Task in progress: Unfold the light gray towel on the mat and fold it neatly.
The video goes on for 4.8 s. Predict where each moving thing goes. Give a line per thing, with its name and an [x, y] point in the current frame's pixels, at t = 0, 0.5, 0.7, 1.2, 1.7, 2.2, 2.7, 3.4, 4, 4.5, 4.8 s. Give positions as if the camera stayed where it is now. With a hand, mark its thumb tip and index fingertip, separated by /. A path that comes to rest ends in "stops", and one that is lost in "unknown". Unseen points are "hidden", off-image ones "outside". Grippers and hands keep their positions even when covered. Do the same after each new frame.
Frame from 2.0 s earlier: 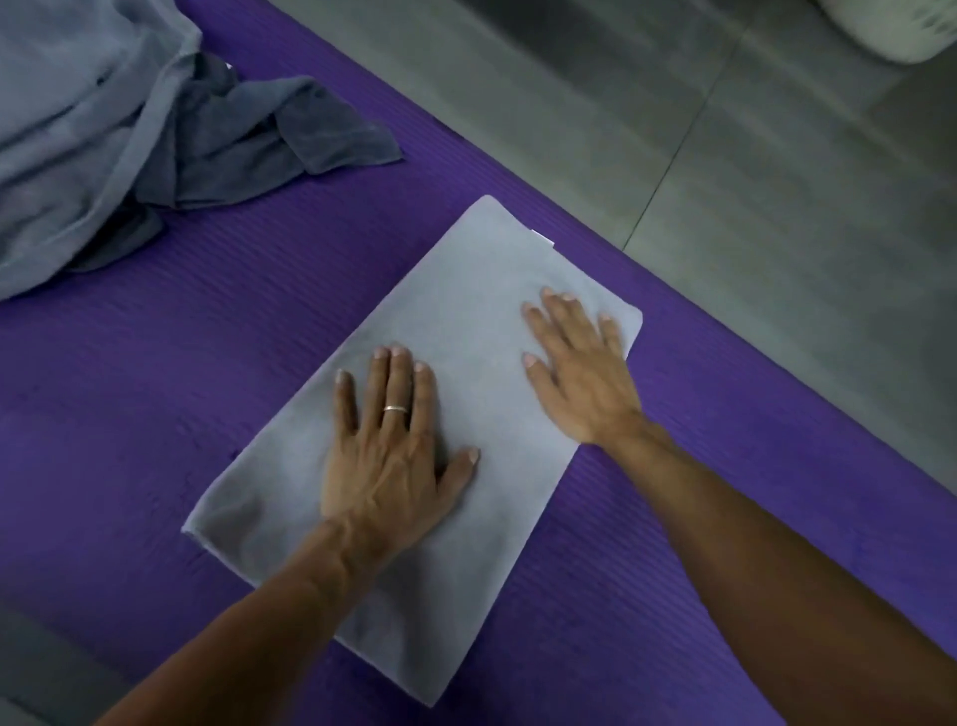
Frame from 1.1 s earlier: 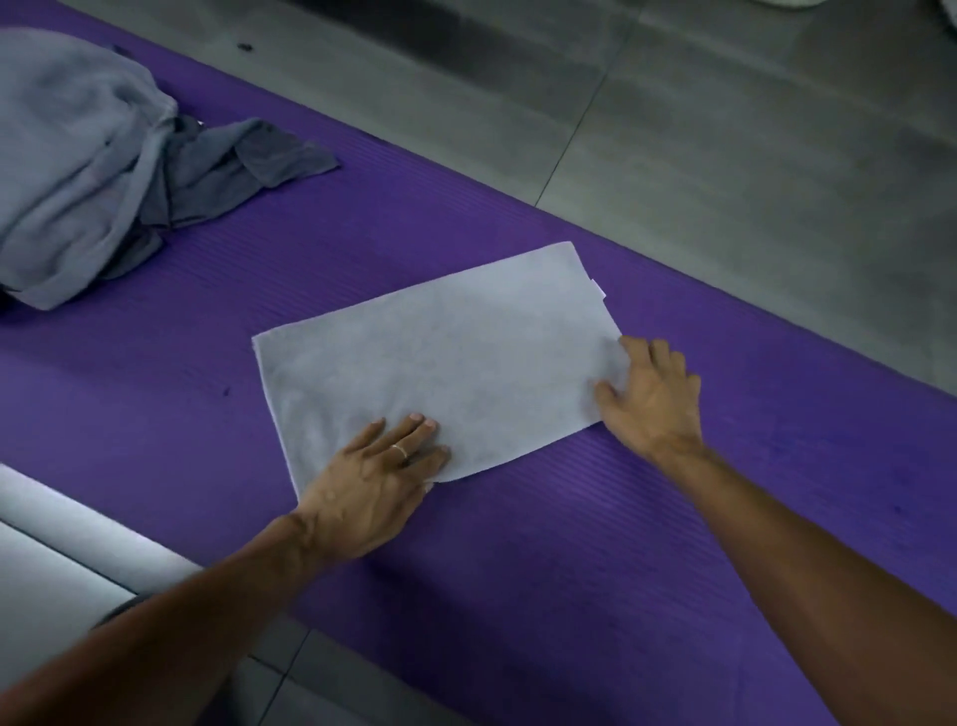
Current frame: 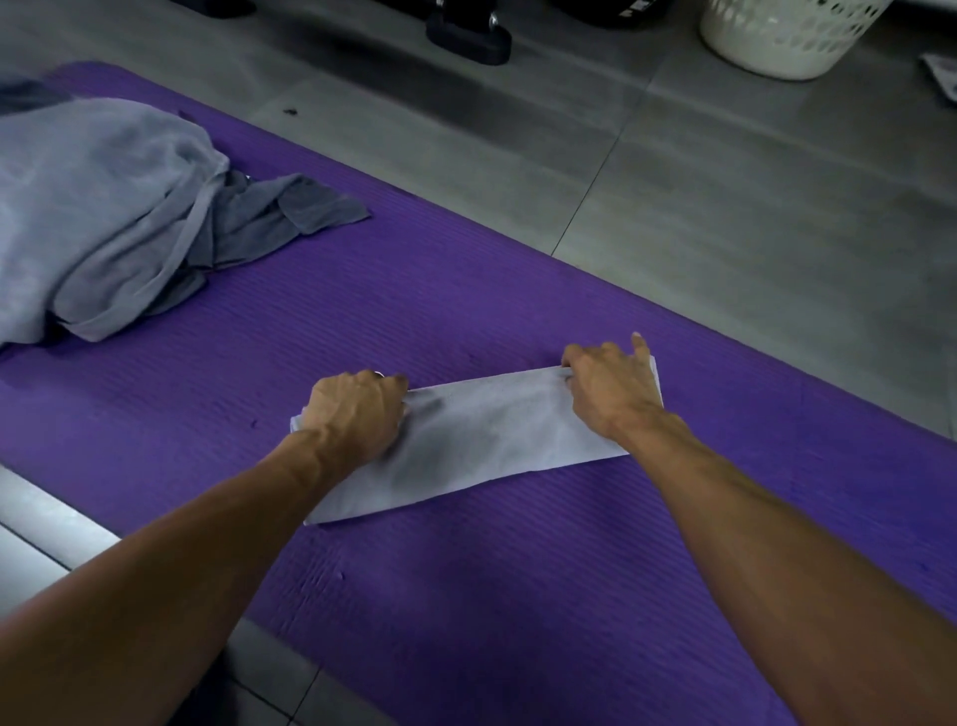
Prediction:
light gray towel: [486, 431] [490, 417] [477, 405] [477, 405] [448, 420] [469, 400] [521, 401] [594, 404] [583, 388] [596, 392] [599, 379]
left hand: [410, 389]/[397, 384] [455, 446]/[454, 403] [456, 446]/[433, 393] [458, 446]/[431, 389] [382, 426]/[362, 396] [369, 381]/[379, 389] [500, 347]/[487, 343] [558, 416]/[528, 365] [566, 511]/[584, 450] [558, 508]/[584, 444] [572, 445]/[579, 397]
right hand: [579, 373]/[571, 362] [559, 375]/[558, 356] [474, 436]/[472, 398] [535, 401]/[539, 360] [473, 434]/[489, 394] [385, 501]/[416, 403] [528, 413]/[522, 402] [644, 395]/[641, 381] [580, 406]/[568, 363] [648, 400]/[636, 359] [613, 475]/[606, 391]

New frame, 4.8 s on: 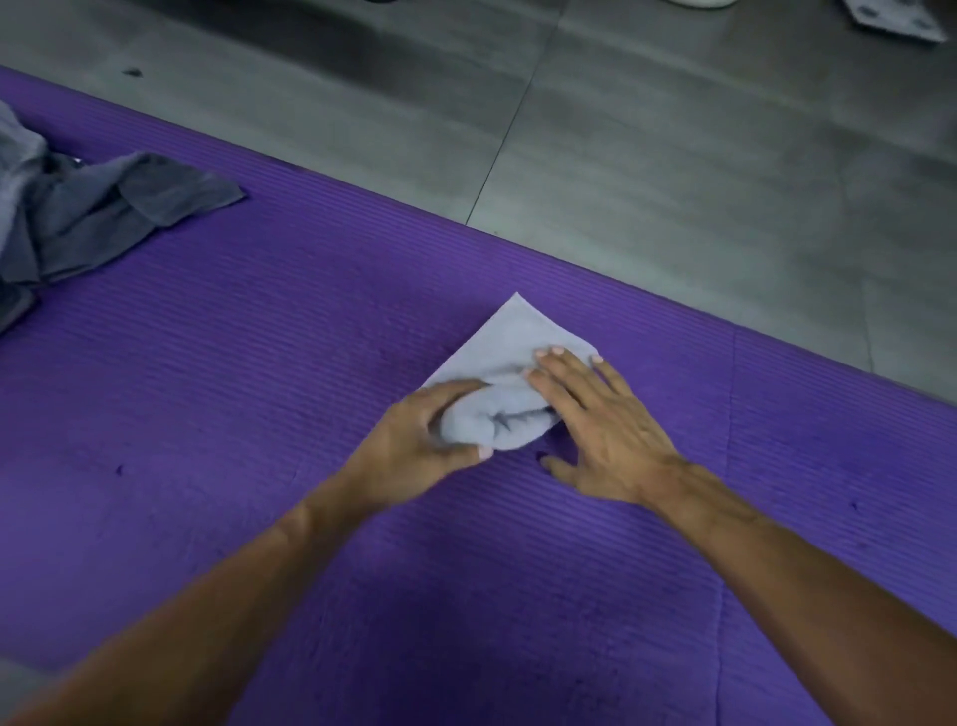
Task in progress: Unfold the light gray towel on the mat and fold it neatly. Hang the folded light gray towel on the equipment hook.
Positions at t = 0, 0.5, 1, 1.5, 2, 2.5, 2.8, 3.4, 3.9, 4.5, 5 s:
light gray towel: [505, 377] [476, 337] hidden hidden hidden hidden hidden hidden hidden hidden outside
left hand: [494, 446]/[497, 391] [430, 341]/[412, 340] unknown
right hand: [548, 463]/[533, 374] [516, 354]/[538, 319] unknown

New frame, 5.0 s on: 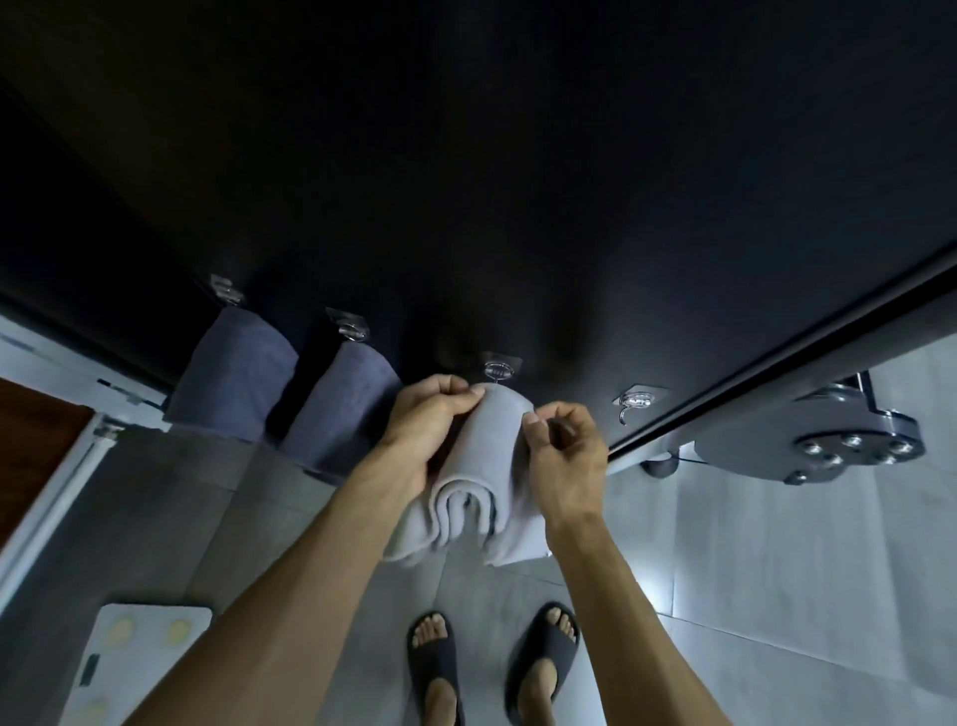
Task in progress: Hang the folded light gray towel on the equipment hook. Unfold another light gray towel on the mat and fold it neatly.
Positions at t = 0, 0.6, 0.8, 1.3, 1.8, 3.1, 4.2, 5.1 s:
light gray towel: [478, 467] [481, 446] [473, 445] [480, 447] [493, 458] [493, 458] hidden hidden
left hand: [484, 391]/[475, 395] [465, 386]/[473, 404] [467, 397]/[486, 397] [472, 406]/[475, 391] [470, 476]/[442, 456] outside unknown
right hand: [533, 418]/[535, 420] [517, 411]/[498, 402] [505, 421]/[491, 402] [511, 416]/[509, 402] [460, 391]/[455, 360] outside unknown

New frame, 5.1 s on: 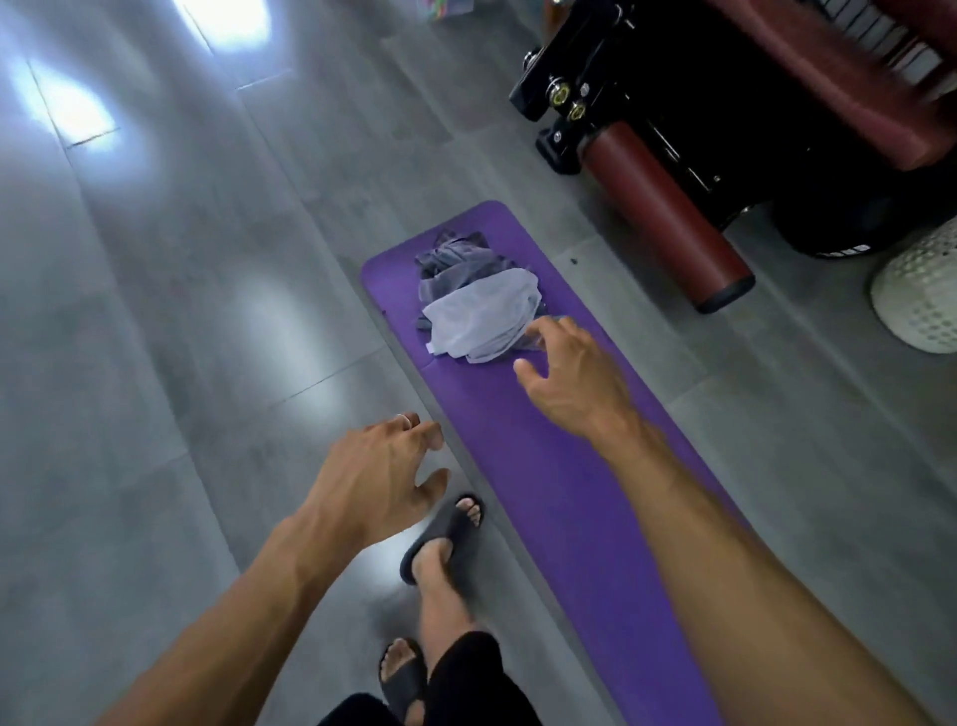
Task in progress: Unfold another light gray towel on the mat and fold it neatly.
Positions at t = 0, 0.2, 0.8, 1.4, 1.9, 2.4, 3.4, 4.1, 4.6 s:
light gray towel with logo: [481, 314] [481, 314] [481, 314] [515, 343] [569, 395] [575, 425] [625, 521] [592, 482] [581, 489]
left hand: [451, 466]/[444, 440] [445, 369]/[443, 354] [455, 310]/[457, 291] [499, 326]/[501, 320] [579, 387]/[570, 381] [610, 447]/[627, 429] [580, 496]/[604, 486] [527, 437]/[531, 431] [518, 422]/[522, 424]
right hand: [519, 356]/[528, 330] [507, 289]/[513, 271] [477, 282]/[476, 271] [547, 317]/[546, 318] [638, 423]/[637, 422] [653, 474]/[651, 478] [656, 541]/[669, 528] [592, 492]/[594, 493] [595, 452]/[595, 449]

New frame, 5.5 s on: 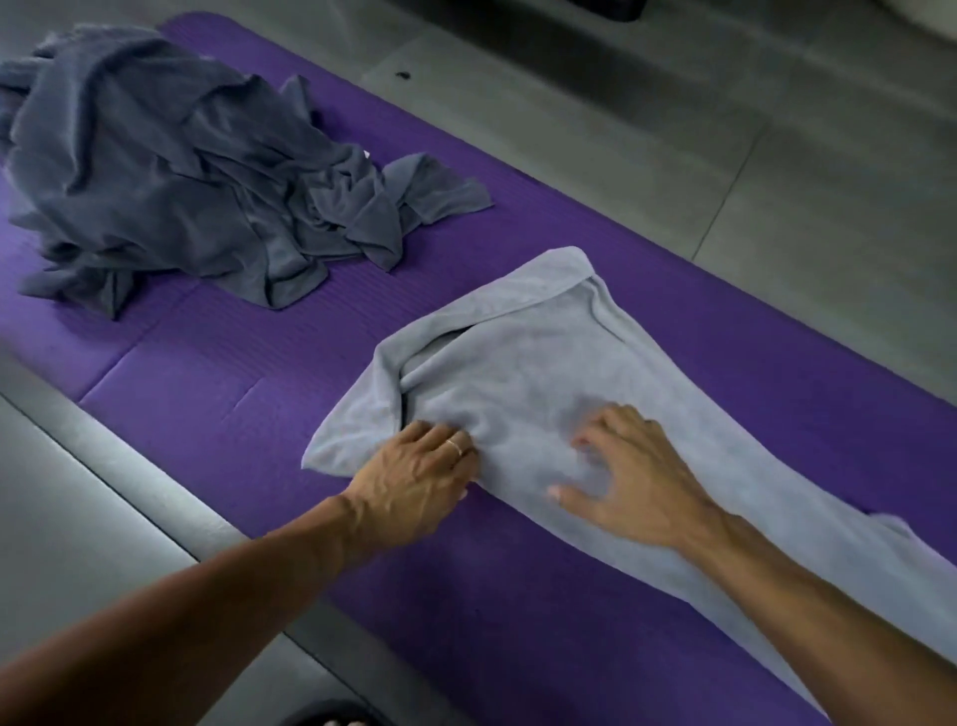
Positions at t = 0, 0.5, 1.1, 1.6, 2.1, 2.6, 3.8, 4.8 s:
light gray towel with logo: [628, 412] [605, 412] [634, 447] [629, 425] [637, 452] [615, 553] [650, 599] [786, 643]
left hand: [459, 495]/[461, 472] [454, 466]/[474, 460] [547, 536]/[581, 513] [595, 494]/[583, 481] [610, 546]/[598, 553] [736, 545]/[727, 554] [818, 560]/[825, 522] [892, 589]/[955, 630]
right hand: [550, 495]/[572, 453] [606, 435]/[607, 442] [729, 636]/[774, 611] [873, 508]/[884, 497] [833, 602]/[807, 584] outside outside outside

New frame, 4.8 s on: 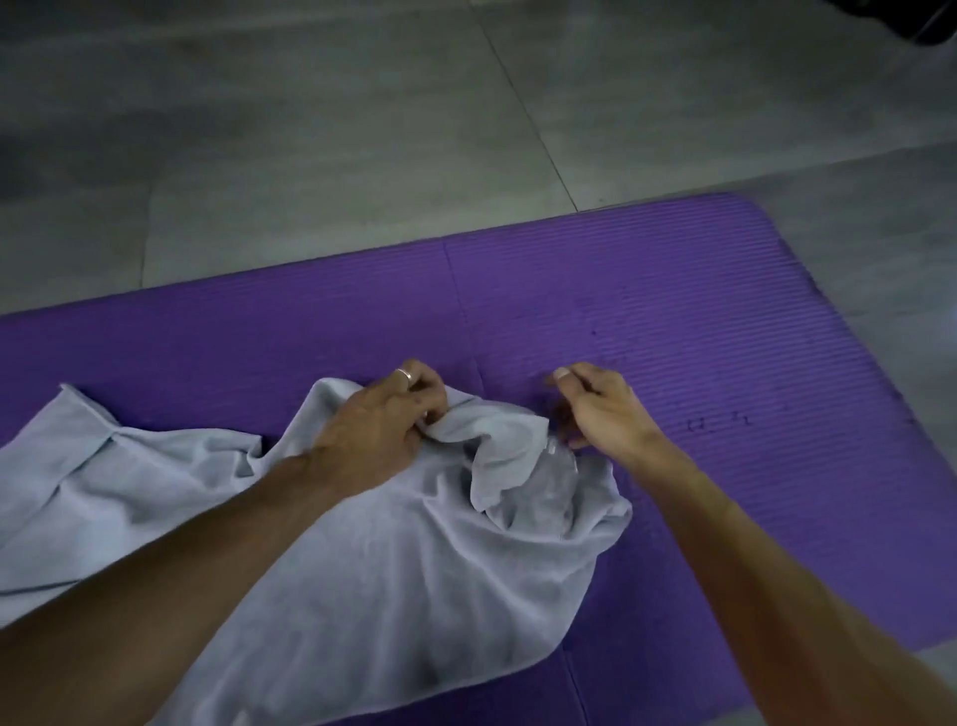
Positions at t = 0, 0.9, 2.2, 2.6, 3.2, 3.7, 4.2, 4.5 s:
light gray towel with logo: [329, 554] [383, 521] [347, 482] [320, 473] [466, 437] [487, 428] [480, 436] [480, 436]
left hand: [401, 425]/[432, 423] [441, 390]/[438, 363] [544, 441]/[548, 436] [452, 399]/[455, 415] [658, 538]/[639, 510] [684, 533]/[677, 519] [623, 426]/[596, 384] [609, 399]/[585, 342]
right hand: [551, 375]/[545, 388] [605, 361]/[611, 385] [641, 433]/[644, 409] [537, 415]/[548, 378] [830, 526]/[821, 512] [875, 482]/[883, 482] [687, 411]/[678, 382] [694, 303]/[714, 273]

